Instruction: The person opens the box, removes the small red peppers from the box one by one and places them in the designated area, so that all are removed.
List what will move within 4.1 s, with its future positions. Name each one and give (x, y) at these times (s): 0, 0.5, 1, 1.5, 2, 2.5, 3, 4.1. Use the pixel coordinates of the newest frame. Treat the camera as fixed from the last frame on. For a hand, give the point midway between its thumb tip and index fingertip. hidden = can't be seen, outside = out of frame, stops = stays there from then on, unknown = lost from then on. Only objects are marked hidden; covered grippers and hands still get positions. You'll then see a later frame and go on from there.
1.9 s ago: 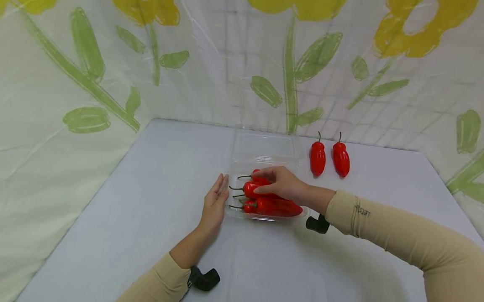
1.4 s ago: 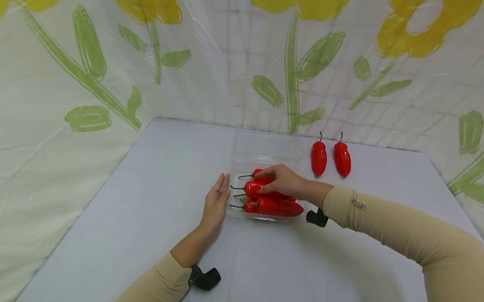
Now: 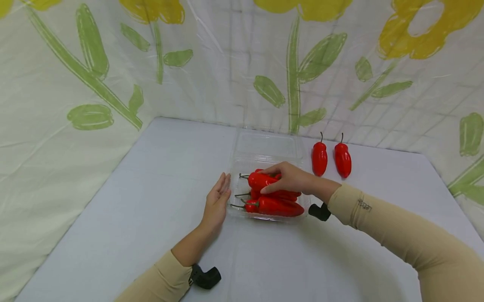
red chili pepper: (273, 184) (271, 179) (272, 175) (282, 166) (296, 166) (317, 161) (339, 156) (373, 152)
right hand: (257, 183) (260, 177) (265, 174) (278, 166) (293, 164) (315, 159) (338, 153) (373, 146)

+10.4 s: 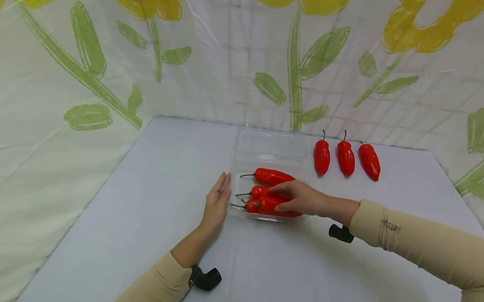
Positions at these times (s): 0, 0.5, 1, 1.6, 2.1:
red chili pepper: (279, 206) (279, 206) (279, 202) (281, 196) (294, 194)
right hand: (269, 202) (269, 205) (268, 203) (273, 197) (284, 193)

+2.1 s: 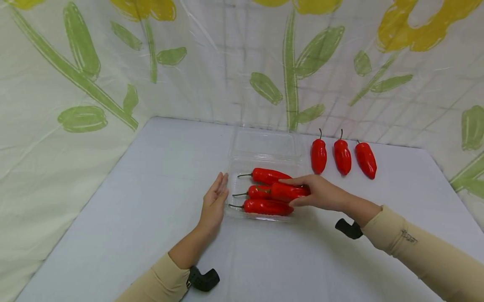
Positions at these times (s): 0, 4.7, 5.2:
red chili pepper: (291, 194) (387, 163) (387, 163)

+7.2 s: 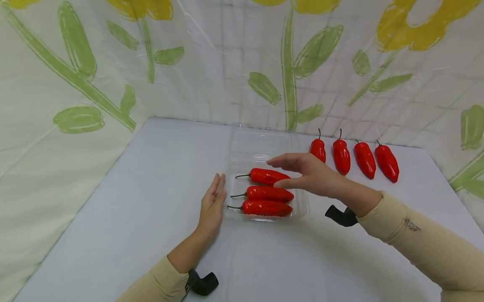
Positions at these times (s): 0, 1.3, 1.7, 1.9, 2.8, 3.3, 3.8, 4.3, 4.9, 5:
red chili pepper: (266, 208) (268, 208) (267, 208) (267, 208) (266, 205) (277, 193) (286, 191) (304, 192) (324, 196) (329, 197)
right hand: (269, 175) (256, 209) (255, 210) (257, 211) (253, 206) (264, 190) (278, 181) (298, 179) (323, 183) (327, 183)

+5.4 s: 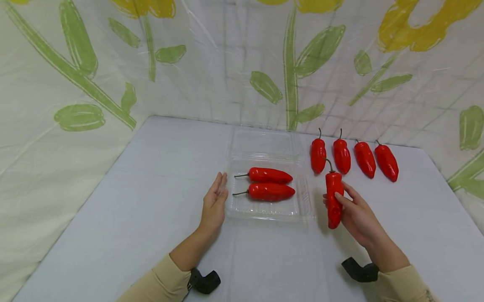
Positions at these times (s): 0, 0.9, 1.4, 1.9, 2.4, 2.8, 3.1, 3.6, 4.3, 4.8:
red chili pepper: (334, 199) (330, 210) stops
right hand: (334, 185) (328, 197) (329, 197) (328, 196) (330, 194) (335, 182) (321, 174) (302, 166) (270, 166) (255, 181)

